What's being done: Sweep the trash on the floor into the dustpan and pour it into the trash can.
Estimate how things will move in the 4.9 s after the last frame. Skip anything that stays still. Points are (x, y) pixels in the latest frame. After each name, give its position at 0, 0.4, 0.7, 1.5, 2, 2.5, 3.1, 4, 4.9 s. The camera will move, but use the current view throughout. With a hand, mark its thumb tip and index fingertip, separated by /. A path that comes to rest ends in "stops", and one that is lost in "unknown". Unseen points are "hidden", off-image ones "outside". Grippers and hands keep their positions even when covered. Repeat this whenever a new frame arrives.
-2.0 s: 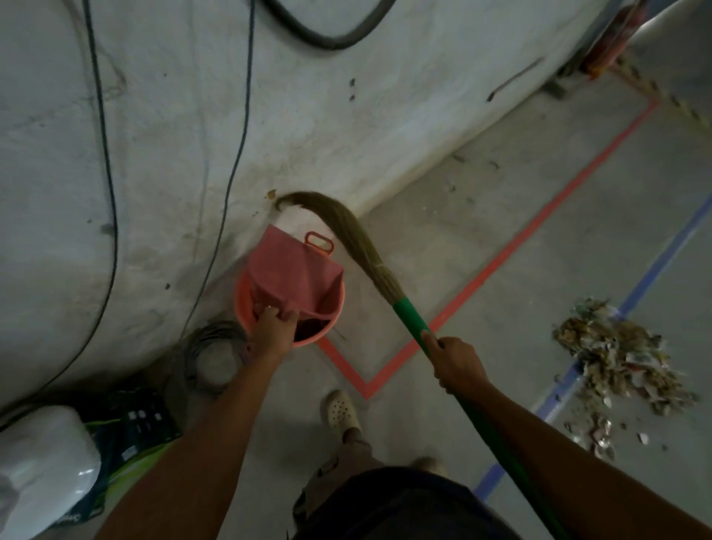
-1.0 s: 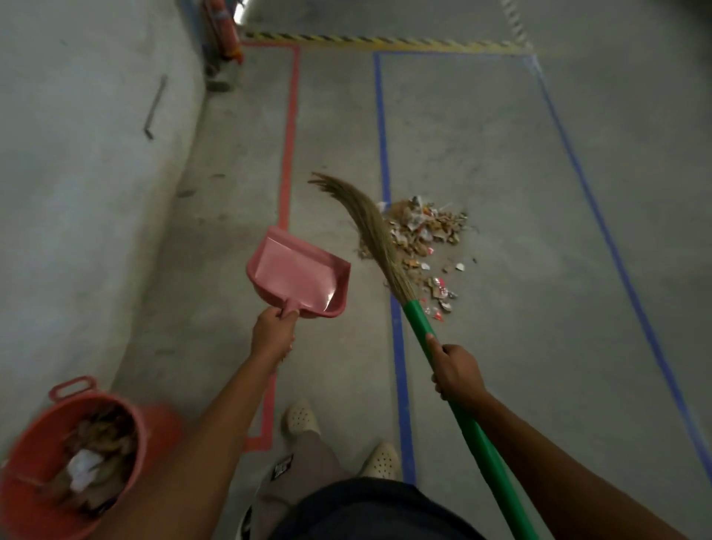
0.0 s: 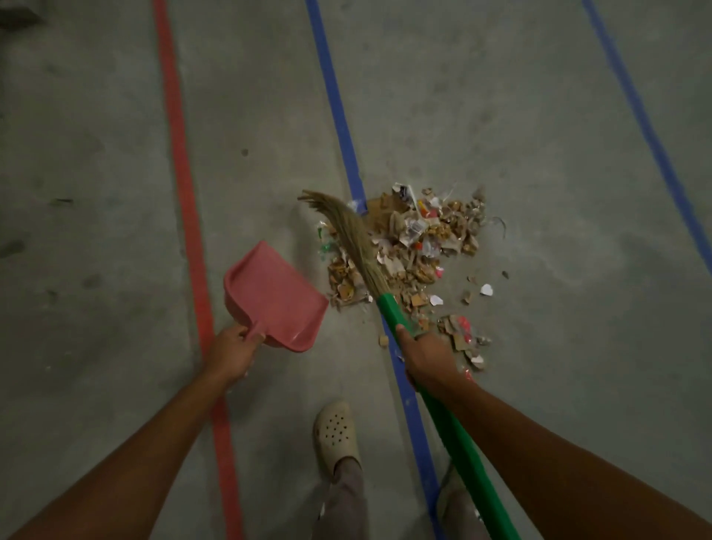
pink plastic dustpan: (275, 298) (314, 320) (362, 331) (398, 322) (412, 310) (421, 316) (421, 344) outside hidden
grass broom with green handle: (387, 303) (421, 343) (483, 378) (492, 361) (499, 344) (479, 360) (508, 387) outside hidden
pile of cardboard and wrapper scraps: (409, 243) (406, 245) (420, 255) (401, 250) (404, 247) (388, 233) (385, 241) stops
left hand: (260, 330)/(255, 346) (297, 336)/(288, 349) (345, 343)/(335, 358) (385, 329)/(364, 342) (392, 318)/(387, 328) (413, 322)/(398, 338) (409, 363)/(395, 389) outside unknown
right hand: (400, 324)/(404, 363) (431, 362)/(440, 380) (501, 406)/(507, 433) (502, 382)/(503, 406) (506, 362)/(499, 387) (491, 381)/(491, 405) (528, 415)/(531, 441) outside unknown

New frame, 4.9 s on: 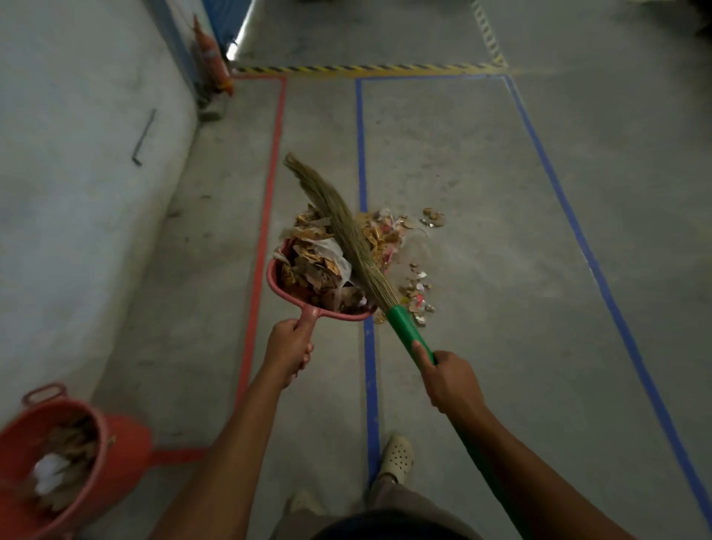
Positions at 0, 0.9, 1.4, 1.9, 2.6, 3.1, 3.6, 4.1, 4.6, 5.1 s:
pink plastic dustpan: (323, 278) outside outside outside outside outside outside outside outside outside
grass broom with green handle: (397, 315) (34, 516) outside (4, 446) outside outside (17, 444) (38, 448) outside (123, 448)
left hand: (315, 302)/(308, 337) outside outside outside outside outside outside outside outside outside/(4, 510)
right hand: (411, 340)/(421, 376) (59, 533)/outside outside/(37, 484) (16, 445)/(39, 453) outside/(29, 439) outside/(11, 446) (21, 448)/(49, 455) (44, 453)/(63, 464) outside/(28, 496) (136, 485)/(166, 512)

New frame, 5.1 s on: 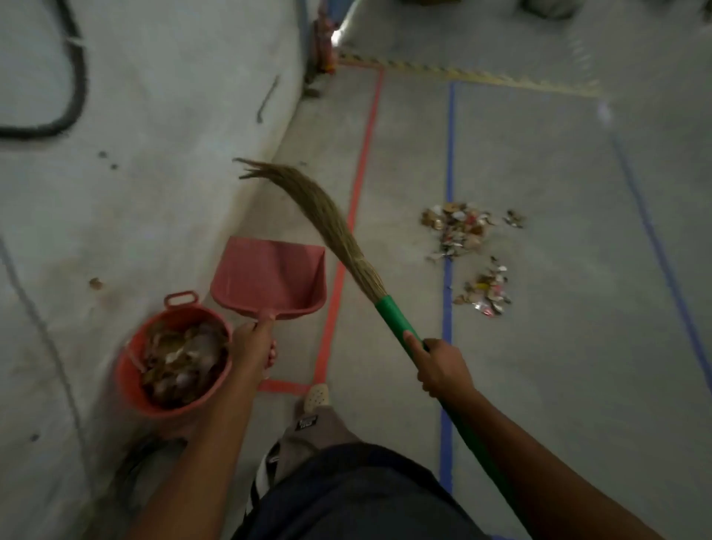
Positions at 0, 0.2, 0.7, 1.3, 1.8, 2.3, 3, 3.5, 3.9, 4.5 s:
pink plastic dustpan: (270, 278) (354, 255) (463, 220) (478, 247) (471, 272) (459, 266) (445, 275) (419, 271) (447, 258) (458, 259)
grass broom with green handle: (386, 305) (474, 306) (568, 283) (554, 308) (552, 303) (529, 302) (515, 294) (476, 293) (520, 285) (489, 298)
pile of cardboard and wrapper scraps: (458, 228) (458, 228) (458, 228) (458, 228) (476, 228) (482, 227) (477, 229) (477, 229) (475, 222) (476, 229)
left hand: (268, 309)/(273, 337) (347, 281)/(344, 307) (454, 235)/(449, 248) (471, 258)/(471, 264) (466, 282)/(467, 289) (454, 275)/(452, 283) (440, 285)/(437, 295) (414, 281)/(412, 288) (439, 267)/(435, 274) (449, 266)/(444, 271)
right hand: (403, 332)/(414, 362) (488, 334)/(488, 369) (577, 301)/(571, 328) (567, 317)/(574, 337) (562, 311)/(566, 328) (541, 309)/(548, 327) (526, 305)/(532, 320) (482, 299)/(489, 314) (525, 295)/(522, 312) (490, 302)/(482, 315)

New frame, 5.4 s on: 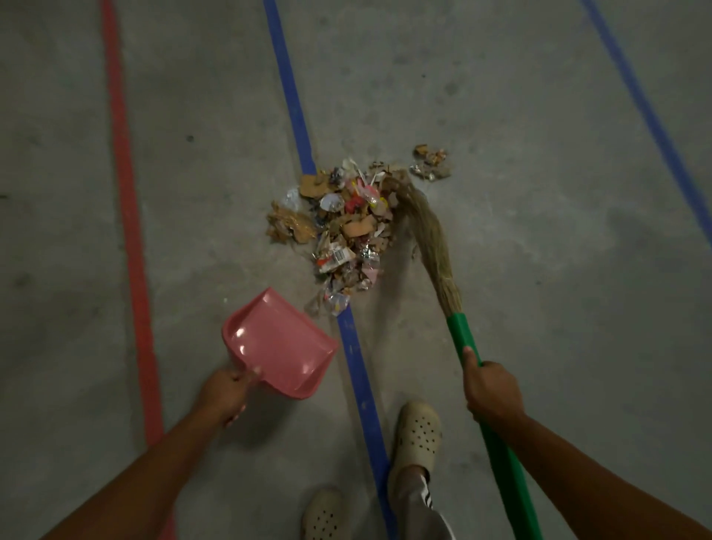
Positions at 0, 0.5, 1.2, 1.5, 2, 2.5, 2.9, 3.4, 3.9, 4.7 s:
pink plastic dustpan: (278, 344) (306, 290) (322, 260) (316, 280) (338, 270) (359, 241) (404, 188) hidden hidden hidden
grass broom with green handle: (457, 323) (411, 245) (404, 286) (450, 271) (405, 307) (424, 296) (576, 298) hidden hidden hidden
pile of cardboard and wrapper scraps: (343, 223) (338, 229) (324, 235) (331, 233) (324, 223) (311, 207) stops
left hand: (257, 365)/(251, 394) (285, 305)/(273, 326) (308, 274)/(296, 297) (303, 295)/(289, 319) (327, 284)/(321, 306) (348, 266)/(345, 294) (398, 255)/(390, 326) unknown
right hand: (466, 347)/(469, 384) (421, 256)/(425, 288) (418, 308)/(426, 335) (460, 288)/(460, 321) (417, 324)/(423, 350) (441, 317)/(449, 352) (628, 345)/(641, 429) unknown

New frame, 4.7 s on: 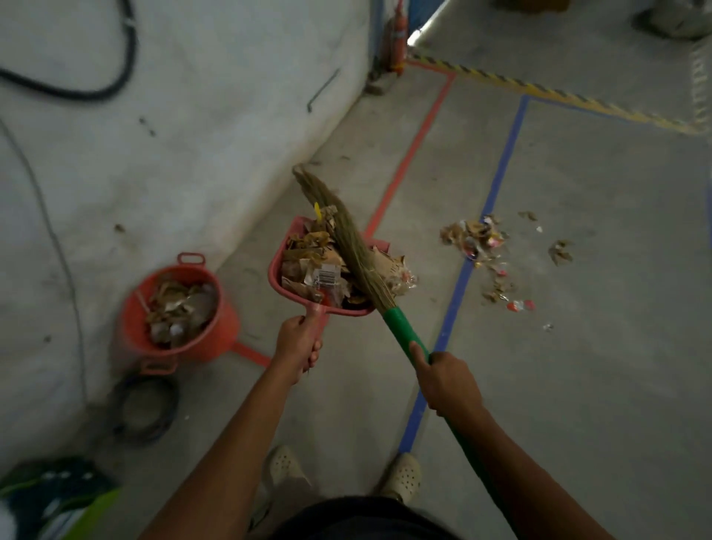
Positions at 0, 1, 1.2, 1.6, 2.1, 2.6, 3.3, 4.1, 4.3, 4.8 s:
pink plastic dustpan: (326, 271) (121, 287) (135, 287) (161, 303) (167, 308) (114, 298) (103, 278) (218, 372) (225, 377) (268, 325)
grass broom with green handle: (394, 317) (179, 281) (185, 277) (197, 295) (198, 291) (169, 262) (179, 258) (264, 362) (273, 371) (345, 345)
left hand: (319, 299)/(317, 332) (113, 307)/(129, 327) (129, 310)/(137, 323) (173, 313)/(168, 313) (171, 312)/(174, 323) (117, 307)/(118, 307) (110, 289)/(115, 306) (219, 391)/(218, 401) (223, 393)/(221, 407) (262, 344)/(259, 351)
right hand: (407, 341)/(420, 378) (189, 283)/(215, 300) (195, 278)/(218, 292) (207, 293)/(215, 299) (206, 294)/(217, 301) (179, 260)/(199, 271) (191, 262)/(206, 285) (274, 369)/(281, 385) (282, 376)/(284, 392) (347, 354)/(341, 372)

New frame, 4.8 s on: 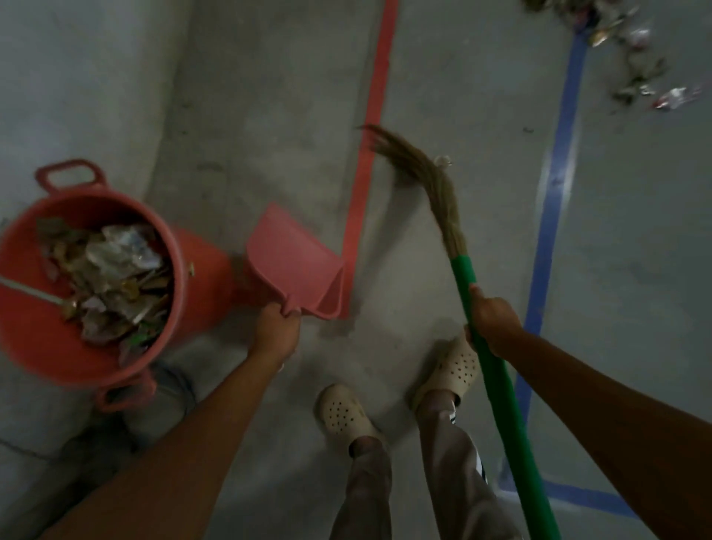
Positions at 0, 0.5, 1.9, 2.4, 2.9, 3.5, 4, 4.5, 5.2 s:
pink plastic dustpan: (294, 265) (405, 143) outside outside outside outside outside outside outside
grass broom with green handle: (462, 265) (556, 232) outside (654, 3) outside outside outside (711, 90) outside
pile of cardboard and wrapper scraps: (595, 20) (595, 20) outside (649, 7) outside outside outside outside outside
left hand: (297, 306)/(297, 320) (396, 187)/(397, 204) outside outside outside outside outside outside outside
right hand: (472, 282)/(469, 318) (572, 250)/(576, 283) outside/(619, 4) (648, 16)/(626, 33) outside (644, 3)/(635, 14) outside/(701, 69) outside/(698, 133) outside

